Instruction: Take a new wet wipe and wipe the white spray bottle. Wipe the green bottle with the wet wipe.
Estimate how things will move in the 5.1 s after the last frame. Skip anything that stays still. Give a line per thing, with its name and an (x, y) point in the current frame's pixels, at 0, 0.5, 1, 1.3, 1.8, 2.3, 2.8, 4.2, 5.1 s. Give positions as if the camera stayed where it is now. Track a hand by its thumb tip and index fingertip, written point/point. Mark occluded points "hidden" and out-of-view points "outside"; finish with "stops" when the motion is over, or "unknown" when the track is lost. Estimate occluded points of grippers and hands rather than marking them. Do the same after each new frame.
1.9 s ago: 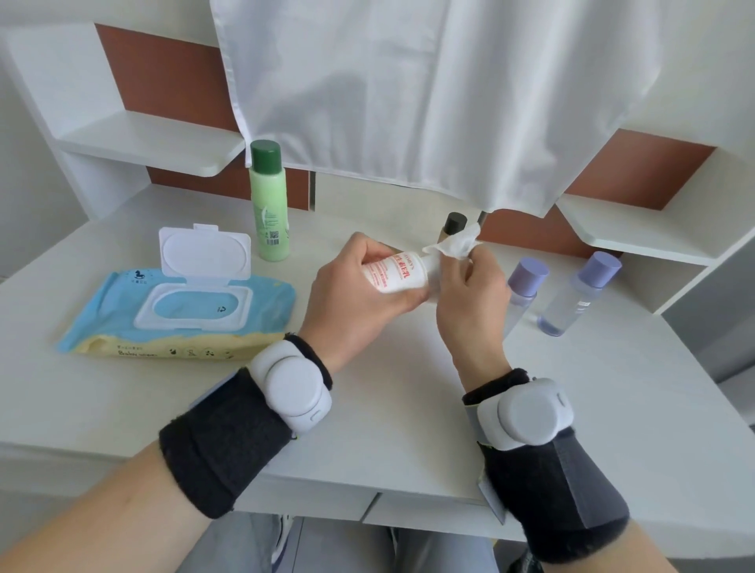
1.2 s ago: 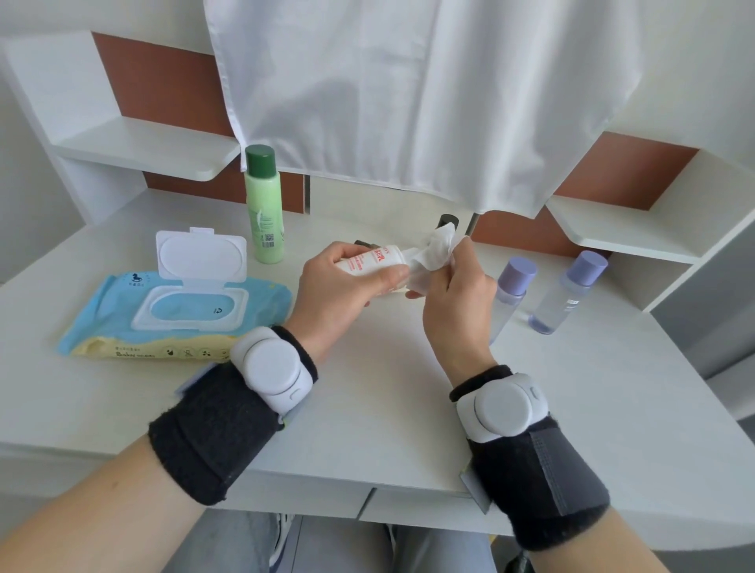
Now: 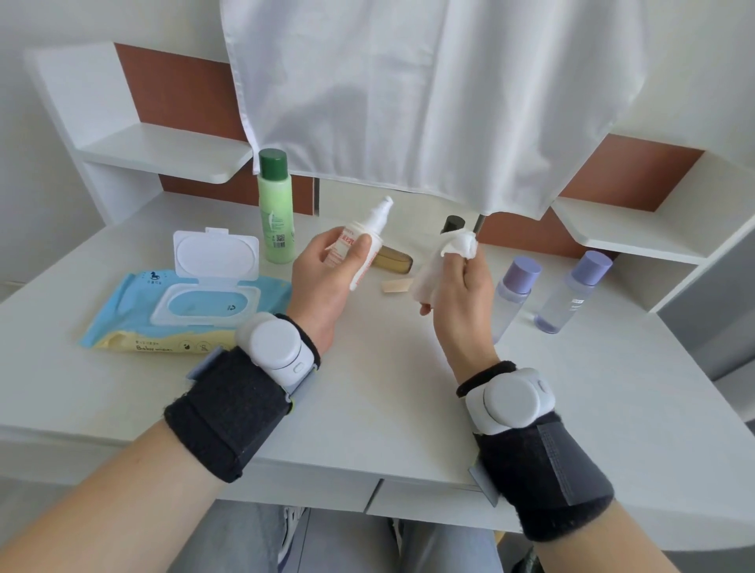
white spray bottle: (359, 242) (364, 251) (375, 255) (385, 259) stops
white wet wipe: (444, 260) (412, 269) (420, 261) (410, 273) (383, 305) (389, 292) (385, 300) (428, 271) (379, 321)
green bottle with dark green cap: (276, 208) (276, 208) (276, 208) (276, 208) (276, 208) (276, 208) (282, 218) (379, 301) (344, 255)
left hand: (365, 235)/(355, 228) (373, 266)/(359, 231) (362, 259)/(344, 246) (322, 266)/(324, 254) (368, 279)/(360, 295) (319, 236)/(319, 234) (288, 165)/(262, 138) (385, 227)/(400, 233) (346, 169)/(357, 176)
right hand: (455, 241)/(439, 257) (423, 255)/(402, 269) (447, 257)/(416, 250) (461, 228)/(423, 238) (393, 274)/(361, 281) (414, 267)/(392, 262) (408, 271)/(386, 264) (415, 258)/(399, 255) (386, 317)/(403, 333)

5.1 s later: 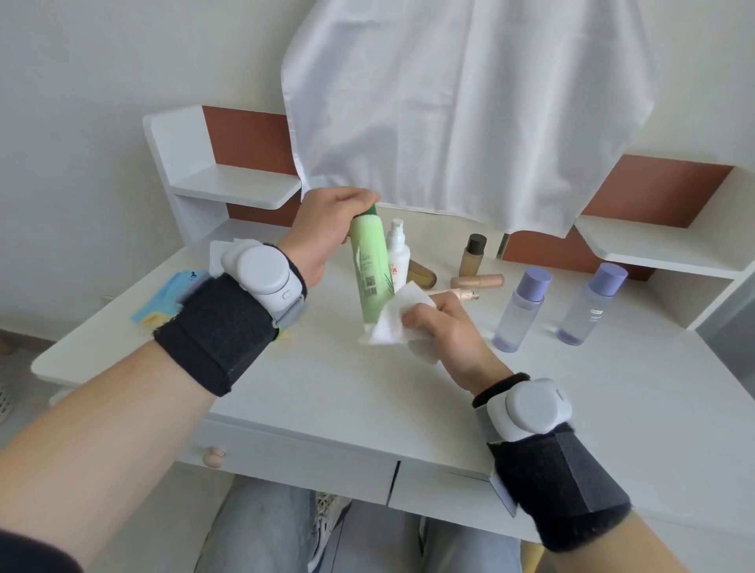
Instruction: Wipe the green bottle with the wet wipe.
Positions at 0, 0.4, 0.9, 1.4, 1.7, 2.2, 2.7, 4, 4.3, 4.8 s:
white wet wipe: (399, 319) (432, 290) (438, 279) (446, 272) (446, 266) (453, 263) (437, 278) (445, 272) (437, 268) (432, 254)
green bottle with dark green cap: (372, 265) (358, 262) (370, 281) (370, 284) (387, 296) (406, 300) (395, 291) (374, 299) (383, 305) (407, 296)
left hand: (374, 193)/(384, 199) (377, 203)/(379, 198) (403, 232)/(383, 243) (376, 237)/(387, 222) (382, 234)/(403, 237) (402, 240)/(415, 245) (388, 228)/(404, 235) (387, 237)/(370, 253) (381, 230)/(365, 255) (385, 222)/(381, 248)
right hand: (404, 315)/(419, 330) (450, 274)/(432, 266) (462, 266)/(437, 252) (461, 273)/(444, 258) (458, 265)/(442, 252) (468, 262)/(440, 250) (451, 269)/(448, 273) (461, 267)/(436, 262) (452, 268)/(434, 258) (449, 260)/(417, 258)

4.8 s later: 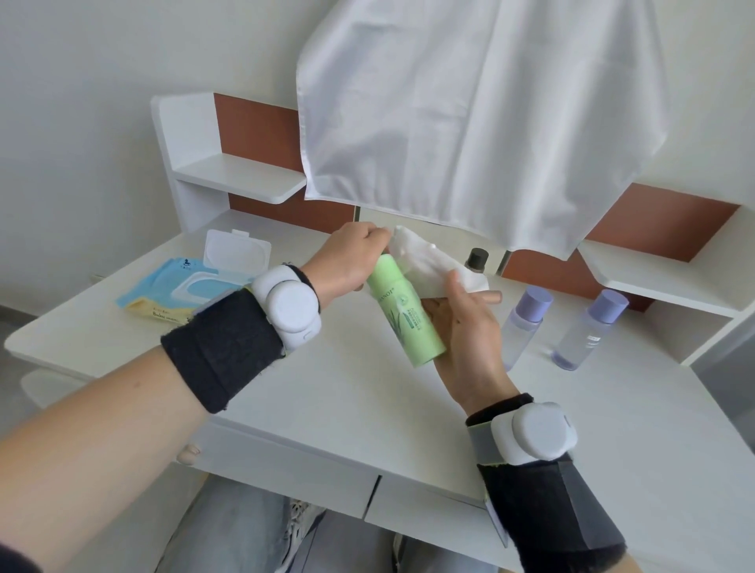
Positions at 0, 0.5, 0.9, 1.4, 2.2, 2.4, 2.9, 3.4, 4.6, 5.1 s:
white wet wipe: (433, 265) (434, 267) (447, 288) (447, 299) (440, 306) (422, 313) (436, 303) (421, 320) (422, 322) (415, 310)
green bottle with dark green cap: (403, 305) (396, 295) (366, 266) (346, 284) (363, 284) (367, 283) (378, 293) (381, 306) (355, 267) (351, 256)
left hand: (388, 228)/(381, 253) (368, 227)/(370, 247) (338, 196)/(344, 219) (358, 212)/(371, 229) (365, 249)/(395, 233) (383, 249)/(396, 221) (403, 232)/(407, 239) (405, 235)/(402, 255) (384, 217)/(379, 213) (370, 221)/(361, 206)
right hand: (449, 272)/(417, 267) (456, 273)/(432, 273) (471, 278)/(454, 271) (472, 284)/(456, 279) (456, 290)/(448, 286) (428, 293)/(421, 294) (422, 296)/(417, 287) (411, 303)/(400, 302) (435, 302)/(418, 287) (436, 287)/(417, 266)

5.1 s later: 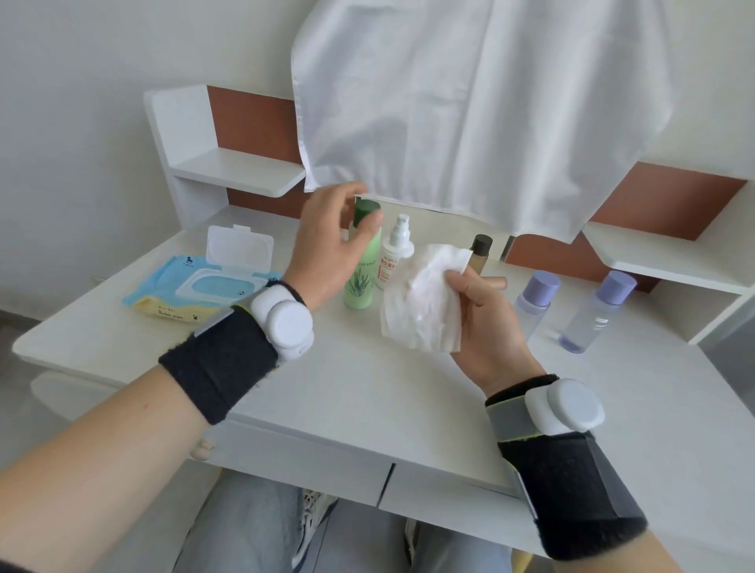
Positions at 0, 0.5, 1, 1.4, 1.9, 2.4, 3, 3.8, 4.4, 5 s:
white wet wipe: (422, 299) (429, 292) (407, 299) (398, 291) (402, 300) (398, 294) (403, 293) (398, 308) (416, 302) (428, 281)
left hand: (374, 211)/(363, 196) (397, 275)/(410, 291) (381, 281)/(395, 271) (372, 273)/(386, 265) (364, 284)/(383, 286) (343, 293)/(352, 292) (386, 282)/(382, 268) (375, 295)/(386, 263) (357, 250)/(341, 236) (392, 219)/(384, 208)
right hand: (443, 274)/(422, 254) (448, 274)/(427, 257) (428, 298)/(409, 281) (413, 300)/(398, 284) (433, 296)/(418, 285) (441, 304)/(420, 295) (428, 278)/(415, 274) (406, 289)/(388, 291) (420, 294)/(418, 280) (436, 280)/(436, 274)

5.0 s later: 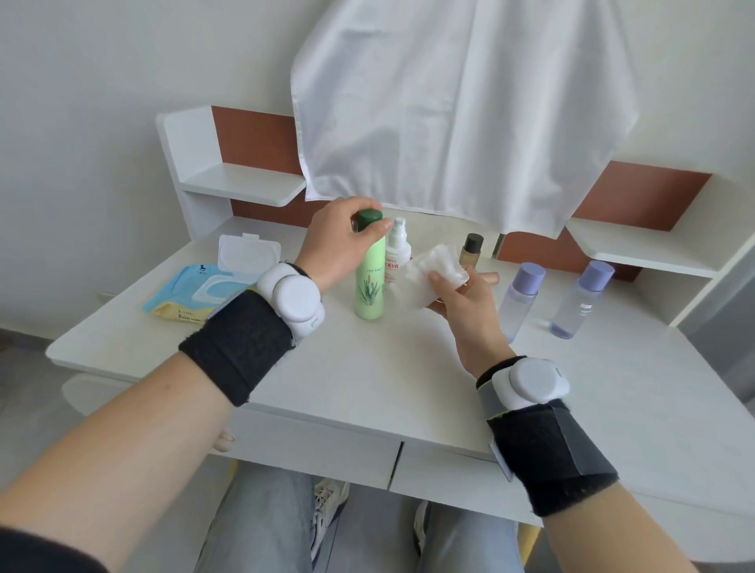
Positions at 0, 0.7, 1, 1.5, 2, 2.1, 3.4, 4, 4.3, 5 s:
white wet wipe: (425, 278) (408, 275) (411, 287) (435, 306) (412, 292) (430, 326) (423, 342) (427, 319) (445, 360) (425, 345)
green bottle with dark green cap: (370, 266) (404, 311) (410, 331) (424, 350) (406, 340) (420, 343) (412, 340) (423, 346) (410, 306) (407, 346)
left hand: (390, 222)/(381, 212) (426, 233)/(417, 233) (434, 247)/(428, 248) (441, 260)/(457, 258) (434, 255)/(435, 248) (432, 254)/(440, 247) (431, 245)/(429, 243) (442, 248)/(430, 247) (416, 214)/(410, 215) (425, 252)/(437, 248)
right hand: (432, 276)/(432, 271) (404, 270)/(414, 268) (390, 283)/(380, 288) (408, 304)/(392, 318) (379, 300)/(382, 302) (388, 310)/(386, 310) (388, 324)/(386, 331) (391, 301)/(388, 311) (403, 345)/(393, 343) (381, 328)/(373, 333)

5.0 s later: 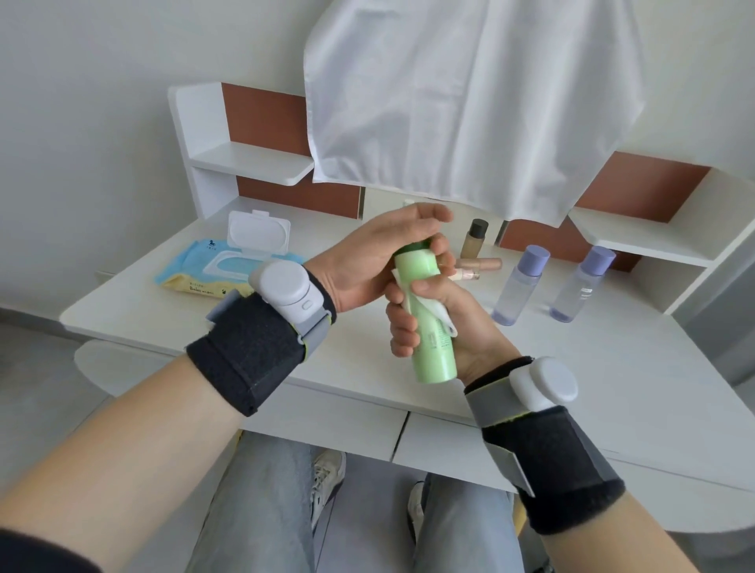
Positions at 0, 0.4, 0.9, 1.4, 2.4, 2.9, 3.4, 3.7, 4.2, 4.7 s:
white wet wipe: (439, 313) (424, 345) (417, 283) (451, 315) (444, 259) (439, 295) (447, 295) (447, 297) (449, 296) (446, 311)
green bottle with dark green cap: (425, 311) (395, 265) (389, 252) (428, 294) (400, 267) (385, 248) (374, 246) (376, 264) (370, 233) (370, 233)
left hand: (438, 228)/(450, 225) (400, 190)/(395, 183) (364, 207)/(363, 207) (438, 215)/(440, 202) (366, 232)/(364, 234) (347, 202)/(343, 201) (393, 179)/(382, 176) (404, 203)/(398, 191) (431, 255)/(443, 253) (450, 295)/(432, 297)
right hand: (398, 295)/(388, 303) (390, 341)/(389, 327) (414, 286)/(424, 267) (390, 301)/(398, 300) (474, 238)/(428, 261) (474, 254)/(435, 272) (450, 264)/(432, 278) (436, 275)/(431, 277) (467, 254)/(426, 269) (483, 259)/(418, 282)

